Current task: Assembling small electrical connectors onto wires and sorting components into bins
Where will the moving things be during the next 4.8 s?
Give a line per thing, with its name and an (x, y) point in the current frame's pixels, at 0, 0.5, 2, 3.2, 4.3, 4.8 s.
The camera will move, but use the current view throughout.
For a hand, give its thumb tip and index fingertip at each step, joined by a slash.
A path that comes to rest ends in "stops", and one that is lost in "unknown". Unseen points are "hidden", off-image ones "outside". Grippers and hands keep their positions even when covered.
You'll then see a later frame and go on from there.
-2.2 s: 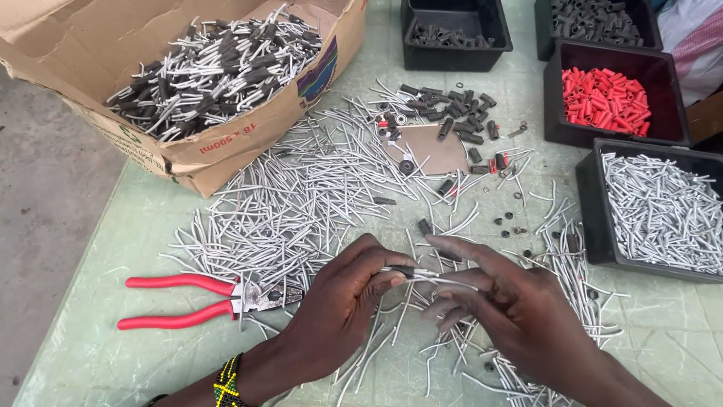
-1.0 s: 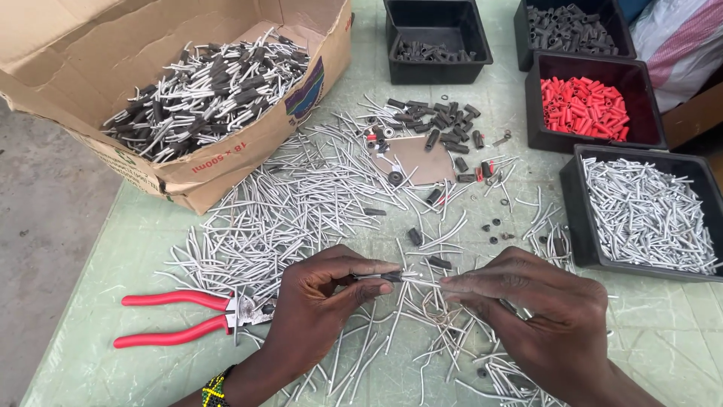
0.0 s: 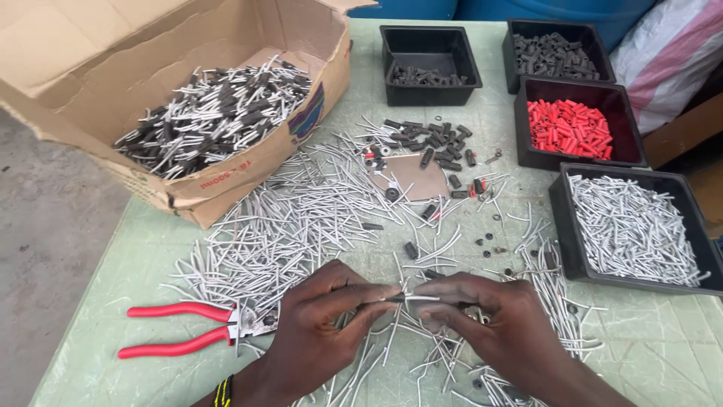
white wire bundle with black sleeve: (398, 298) (395, 303) (387, 283) (399, 292) hidden hidden
left hand: (396, 306)/(397, 286) (403, 315)/(399, 295) (390, 295)/(382, 278) (399, 302)/(396, 285) (322, 209)/(359, 191) (342, 188)/(344, 189)
right hand: (426, 316)/(421, 301) (425, 315)/(427, 303) (482, 297)/(482, 277) (427, 308)/(424, 291) (470, 340)/(446, 296) (462, 297)/(450, 286)

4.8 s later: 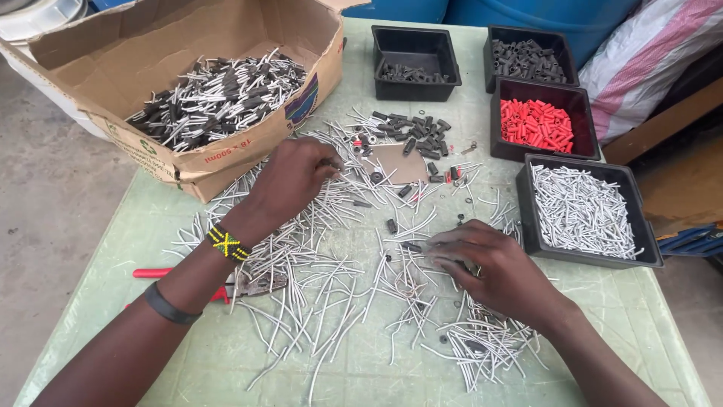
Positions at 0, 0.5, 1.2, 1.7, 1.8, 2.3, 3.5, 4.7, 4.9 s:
bunch of short white wires: hidden hidden hidden hidden hidden hidden (436, 245) (443, 232) (462, 229)
left hand: (336, 173)/(337, 175) (318, 175)/(358, 153) (320, 153)/(324, 138) (320, 160)/(317, 146) (318, 157)/(315, 143) (362, 179)/(354, 167) (335, 190)/(328, 184) (417, 239)/(414, 235) (442, 246)/(447, 232)
right hand: (437, 267)/(427, 257) (425, 262)/(417, 241) (525, 203)/(480, 171) (512, 203)/(469, 181) (513, 203)/(470, 181) (456, 234)/(455, 189) (437, 259)/(418, 254) (444, 247)/(425, 221) (455, 238)/(442, 230)

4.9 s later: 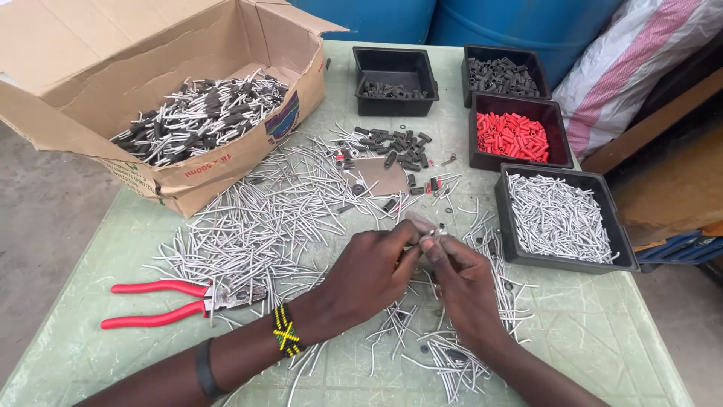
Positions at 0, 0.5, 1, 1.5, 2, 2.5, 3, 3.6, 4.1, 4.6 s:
bunch of short white wires: (434, 234) (456, 216) (428, 228) (403, 255) (406, 273) (400, 285) (402, 297) (392, 279) (388, 288) (389, 274)
black connector sleeve: hidden hidden hidden (353, 249) (346, 242) (357, 257) (370, 271) (371, 269) (374, 291) (361, 272)
left hand: (415, 252)/(420, 238) (383, 154)/(376, 148) (375, 166)/(379, 158) (343, 254)/(349, 240) (333, 248)/(340, 235) (344, 258)/(353, 249) (357, 276)/(364, 266) (362, 284)/(364, 263) (368, 293)/(364, 278) (359, 281)/(348, 256)
right hand: (426, 243)/(414, 236) (454, 226)/(436, 234) (433, 237)/(408, 245) (410, 262)/(403, 279) (411, 277)/(404, 273) (406, 291)/(396, 285) (404, 305)/(390, 298) (406, 281)/(384, 269) (400, 292)/(383, 273) (399, 285)/(386, 259)

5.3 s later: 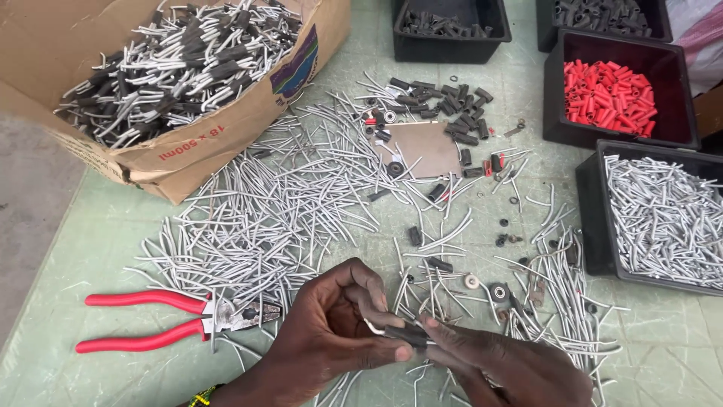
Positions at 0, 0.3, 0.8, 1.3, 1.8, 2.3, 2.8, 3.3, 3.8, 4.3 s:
bunch of short white wires: (409, 337) (413, 319) (410, 319) (399, 314) (395, 303) (373, 276) (383, 287) (378, 280) (384, 285) (393, 306)
black connector sleeve: (407, 336) (398, 312) (402, 316) (403, 314) (396, 303) (373, 276) (383, 287) (379, 280) (386, 285) (397, 305)
single short white wire: hidden hidden hidden hidden hidden (382, 337) (435, 304) (455, 295) (530, 255) (516, 304)
left hand: (406, 354)/(381, 309) (391, 321)/(367, 306) (399, 332)/(377, 312) (397, 331)/(368, 315) (388, 318)/(361, 301) (368, 293)/(348, 276) (378, 302)/(355, 283) (374, 295)/(354, 278) (381, 299)/(362, 279) (395, 318)/(376, 301)
right hand: (455, 347)/(434, 321) (457, 331)/(438, 308) (454, 343)/(424, 295) (446, 337)/(438, 315) (427, 346)/(440, 286) (412, 345)/(403, 334) (473, 308)/(468, 305) (493, 313)/(468, 268) (527, 273)/(506, 263) (498, 310)/(495, 297)

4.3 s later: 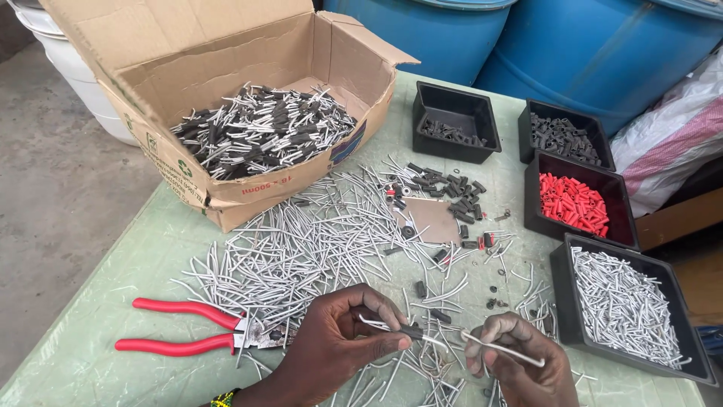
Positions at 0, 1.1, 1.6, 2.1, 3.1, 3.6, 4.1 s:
bunch of short white wires: (408, 332) (415, 343) (415, 352) (410, 335) (406, 334) (403, 328) (411, 321)
black connector sleeve: (411, 332) (417, 343) (417, 352) (407, 334) (406, 334) (404, 327) (413, 321)
single short white wire: (503, 349) (442, 349) hidden hidden hidden hidden hidden
left hand: (409, 343)/(394, 328) (416, 356)/(398, 338) (418, 363)/(399, 341) (409, 340)/(395, 326) (410, 341)/(395, 327) (399, 341)/(390, 319) (409, 333)/(399, 314)
right hand: (488, 353)/(486, 343) (459, 357)/(453, 332) (453, 365)/(452, 341) (467, 362)/(433, 322) (464, 347)/(444, 321) (460, 354)/(441, 324) (451, 348)/(435, 317)

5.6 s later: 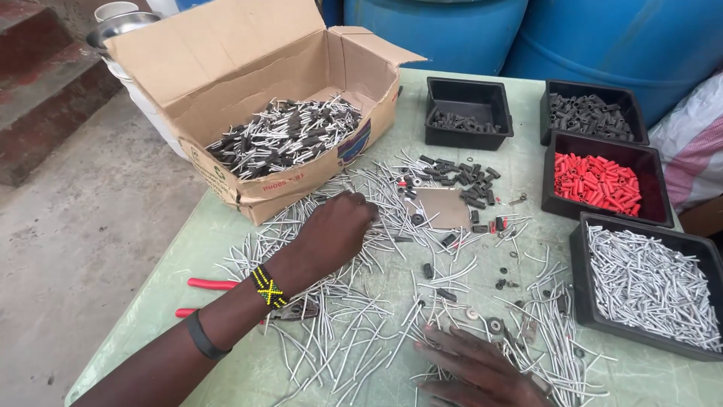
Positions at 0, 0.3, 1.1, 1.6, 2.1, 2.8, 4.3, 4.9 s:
bunch of short white wires: hidden hidden (436, 259) (459, 336) (451, 334) (477, 328) (517, 288) (503, 300)
left hand: (353, 227)/(365, 226) (393, 210)/(402, 208) (447, 279)/(463, 266) (463, 332)/(468, 325) (461, 341)/(471, 335) (471, 342)/(453, 335) (479, 204)/(503, 201) (366, 262)/(376, 248)
right hand: (442, 406)/(419, 386) (440, 372)/(426, 350) (535, 305)/(495, 292) (458, 356)/(436, 362) (469, 365)/(452, 368) (479, 340)/(481, 356) (522, 304)/(501, 313) (503, 306)/(514, 343)

